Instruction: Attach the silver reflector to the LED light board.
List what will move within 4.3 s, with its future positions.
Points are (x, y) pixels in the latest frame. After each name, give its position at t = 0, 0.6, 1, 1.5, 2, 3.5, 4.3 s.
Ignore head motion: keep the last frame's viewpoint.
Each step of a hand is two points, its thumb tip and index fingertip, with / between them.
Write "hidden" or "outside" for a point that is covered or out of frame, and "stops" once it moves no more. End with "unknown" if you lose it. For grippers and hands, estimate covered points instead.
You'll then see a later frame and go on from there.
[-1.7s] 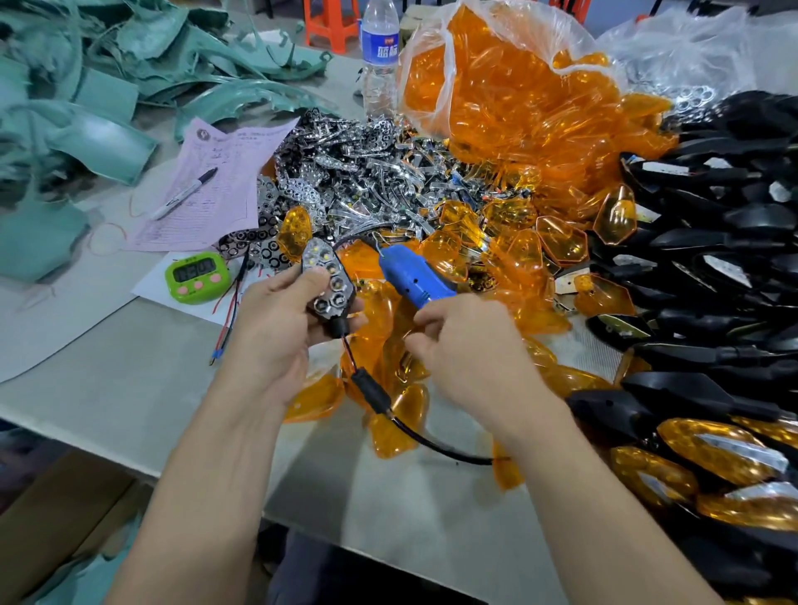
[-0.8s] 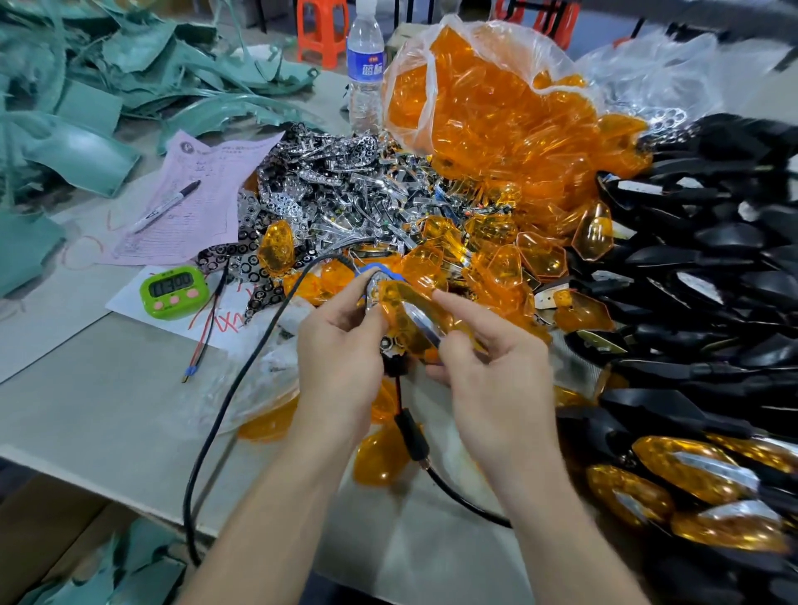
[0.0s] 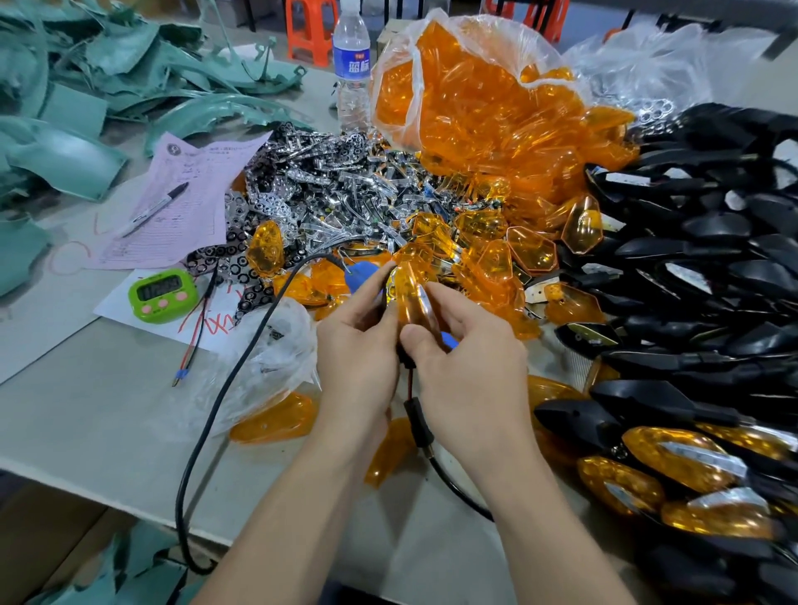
black turn signal base with cable: (399, 322) (406, 322) (408, 322) (418, 303) (419, 304) (452, 319) (450, 315)
orange lamp cover with chrome trim: (413, 301) (421, 305) (422, 305) (430, 303) (424, 298) (428, 324) (460, 294)
left hand: (400, 301)/(398, 264) (390, 302)/(401, 271) (392, 303)/(401, 269) (435, 297)/(432, 266) (426, 293)/(430, 267) (397, 308)/(420, 298) (439, 357)/(464, 263)
right hand: (408, 325)/(405, 303) (416, 324)/(435, 275) (419, 325)/(411, 302) (424, 332)/(423, 279) (415, 319)/(434, 265) (428, 342)/(428, 305) (471, 286)/(434, 302)

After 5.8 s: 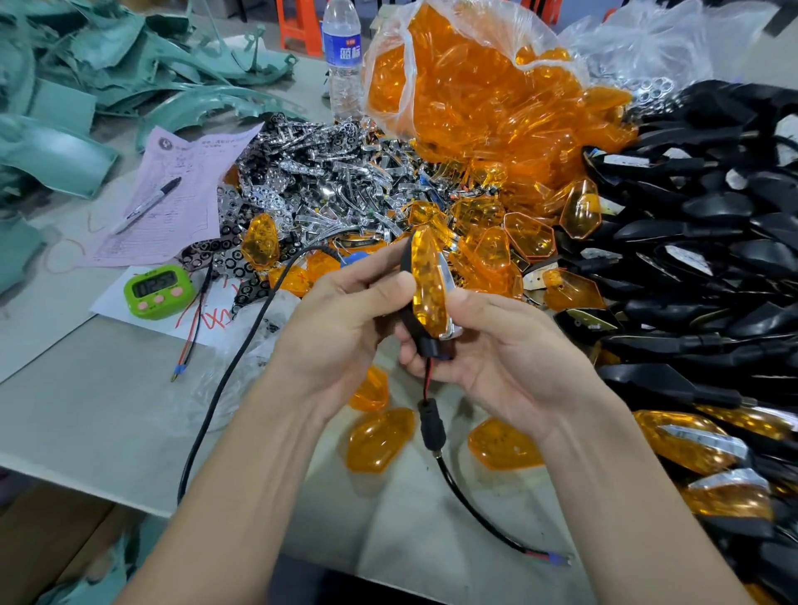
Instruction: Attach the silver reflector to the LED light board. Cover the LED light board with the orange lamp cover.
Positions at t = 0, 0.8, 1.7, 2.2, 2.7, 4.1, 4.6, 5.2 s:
black turn signal base with cable: (421, 312) (316, 307) (205, 316) (239, 310) (232, 311) (396, 321) (398, 314) (374, 292)
left hand: (424, 285)/(428, 252) (311, 284)/(322, 281) (190, 283)/(226, 283) (211, 273)/(254, 279) (206, 275)/(253, 283) (376, 278)/(411, 299) (376, 267)/(412, 288) (401, 315)/(396, 288)
right hand: (437, 298)/(404, 307) (382, 331)/(385, 284) (280, 314)/(276, 312) (270, 305)/(268, 323) (273, 298)/(264, 309) (400, 306)/(422, 302) (403, 286)/(385, 281) (382, 273)/(368, 269)

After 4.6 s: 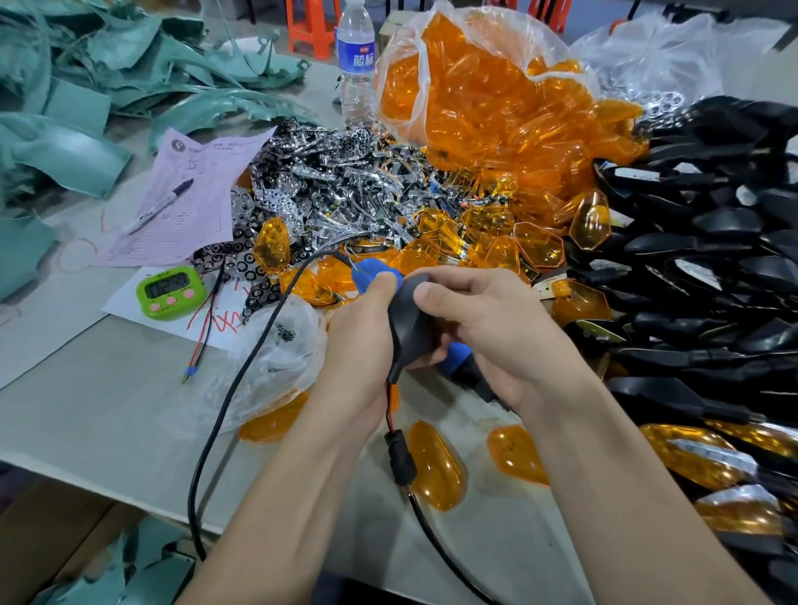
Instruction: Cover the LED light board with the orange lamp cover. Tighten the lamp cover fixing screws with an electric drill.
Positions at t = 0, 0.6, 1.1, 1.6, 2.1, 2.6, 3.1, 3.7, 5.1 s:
black turn signal base with cable: (411, 322) (388, 300) (338, 286) (279, 256) (386, 331) (392, 327) (395, 314) (391, 314) hidden
blue electric screwdriver: (436, 337) (436, 337) (414, 312) (525, 199) (603, 212) (631, 215) (656, 187) (647, 189) (508, 302)
left hand: (390, 274)/(426, 296) (415, 323)/(409, 296) (362, 306)/(370, 300) (296, 268)/(309, 263) (420, 361)/(400, 346) (426, 342)/(406, 339) (429, 326)/(403, 324) (417, 333)/(397, 326) unknown
right hand: (417, 295)/(400, 289) (396, 281)/(384, 277) (415, 344)/(420, 296) (494, 244)/(506, 208) (536, 196)/(559, 192) (534, 210)/(558, 199) (532, 193)/(569, 175) (486, 210)/(526, 192) (463, 309)/(495, 292)

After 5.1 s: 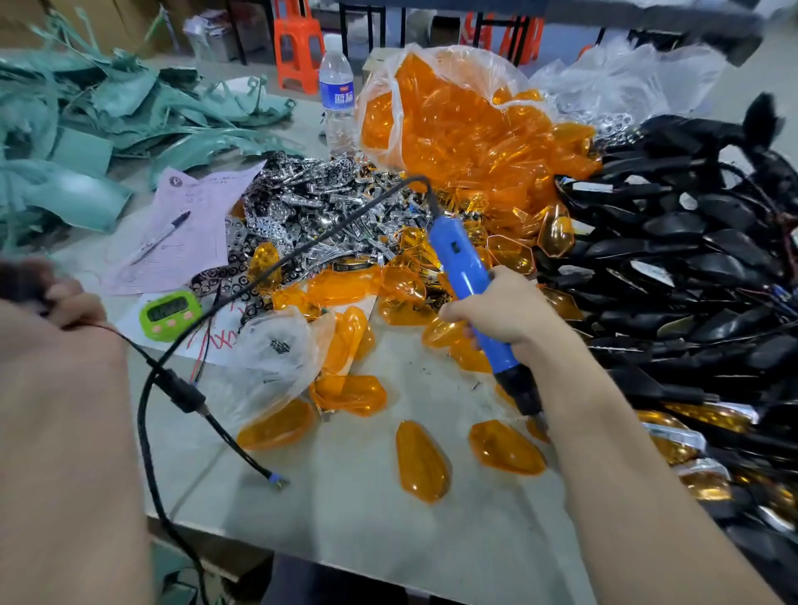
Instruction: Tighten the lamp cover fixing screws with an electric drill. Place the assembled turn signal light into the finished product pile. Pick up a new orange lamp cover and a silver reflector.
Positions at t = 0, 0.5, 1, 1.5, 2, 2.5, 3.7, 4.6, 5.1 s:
black turn signal base with cable: hidden (415, 282) (482, 242) (691, 424) (664, 392) stops
blue electric screwdriver: (480, 306) (459, 332) (436, 361) stops
black base with white LED board: hidden hidden hidden (605, 349) (591, 344) (564, 253) (498, 271) hidden hidden
orange lamp cover: hidden hidden hidden hidden hidden hidden hidden (365, 254) (381, 269)
right hand: (440, 315)/(470, 298) (417, 324)/(434, 304) (560, 262)/(536, 262) (797, 435)/(780, 453) (650, 349)/(604, 334) (560, 275)/(563, 281) (457, 313)/(449, 311) (399, 230)/(384, 230) (429, 207)/(419, 207)

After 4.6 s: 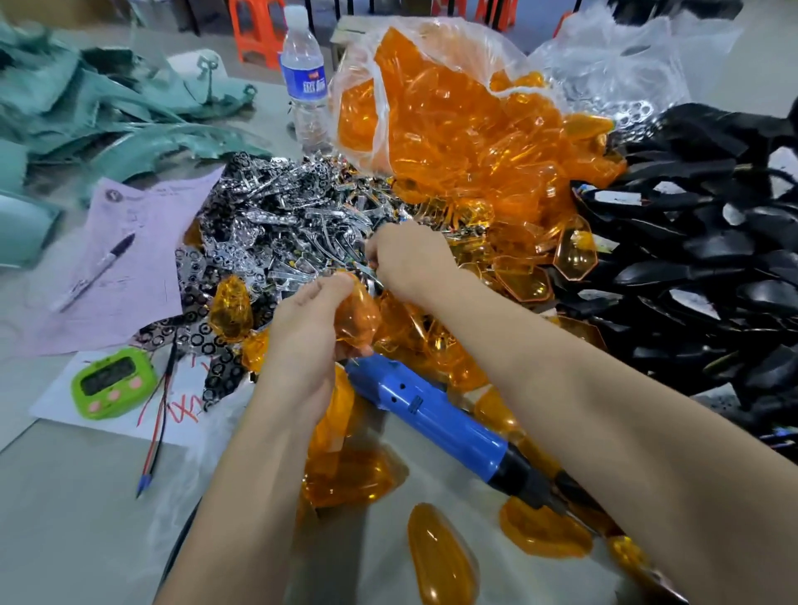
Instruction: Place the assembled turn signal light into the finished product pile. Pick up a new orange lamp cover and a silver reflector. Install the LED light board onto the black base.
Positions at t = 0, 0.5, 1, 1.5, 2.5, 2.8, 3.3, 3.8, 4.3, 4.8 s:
black base with white LED board: hidden hidden (515, 326) (515, 326) (515, 326) (515, 326) (503, 315) (446, 356) (446, 402) (441, 385)
orange lamp cover: (357, 316) (381, 334) (443, 358) (453, 355) (465, 370) (473, 364) (398, 414) (391, 454) stops
chrome trim strip: hidden (411, 249) (480, 369) (481, 353) (479, 387) (479, 384) (399, 412) (386, 443) stops
left hand: (349, 278)/(363, 300) (376, 310)/(399, 308) (433, 356)/(453, 345) (444, 352)/(460, 343) (475, 365)/(472, 358) (472, 354)/(470, 330) (430, 434)/(412, 400) (417, 364)/(423, 334) (426, 400)/(448, 348) (421, 367)/(437, 340)
right hand: (391, 253)/(372, 253) (435, 245)/(421, 246) (481, 379)/(500, 362) (495, 364)/(488, 399) (477, 401)/(467, 410) (475, 398)/(487, 413) (501, 336)/(516, 291) (448, 372)/(443, 334) (457, 408)/(489, 389) (447, 396)/(436, 392)

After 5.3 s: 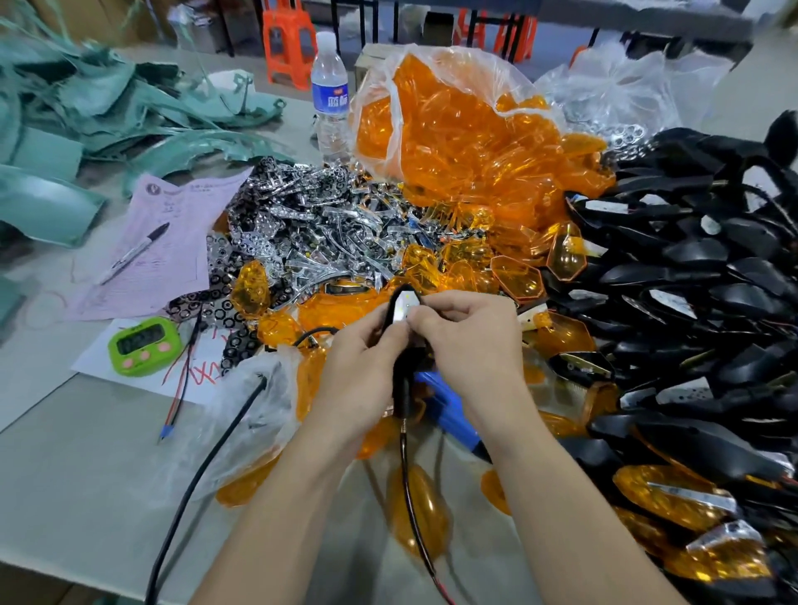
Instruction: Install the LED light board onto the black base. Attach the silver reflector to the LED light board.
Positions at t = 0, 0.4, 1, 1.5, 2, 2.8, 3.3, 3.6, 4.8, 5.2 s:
black base with white LED board: (405, 318) (341, 306) (275, 292) (343, 310) (448, 334) (473, 339) (475, 347) (482, 348) (252, 315) (265, 331)
silver perforated reflector: hidden hidden hidden (400, 237) (488, 315) (476, 330) (475, 338) (480, 342) (252, 293) (273, 312)
left hand: (407, 317)/(430, 304) (340, 313)/(363, 319) (282, 301)/(300, 303) (347, 317)/(368, 319) (428, 321)/(469, 348) (476, 330)/(501, 309) (486, 363)/(496, 326) (497, 371)/(482, 323) (266, 318)/(261, 287) (282, 338)/(286, 316)
right hand: (409, 310)/(407, 309) (347, 255)/(332, 258) (279, 261)/(275, 249) (407, 252)/(400, 233) (486, 328)/(495, 297) (477, 341)/(497, 350) (488, 320)/(488, 304) (493, 324)/(484, 306) (381, 370)/(366, 355) (364, 417)/(355, 395)

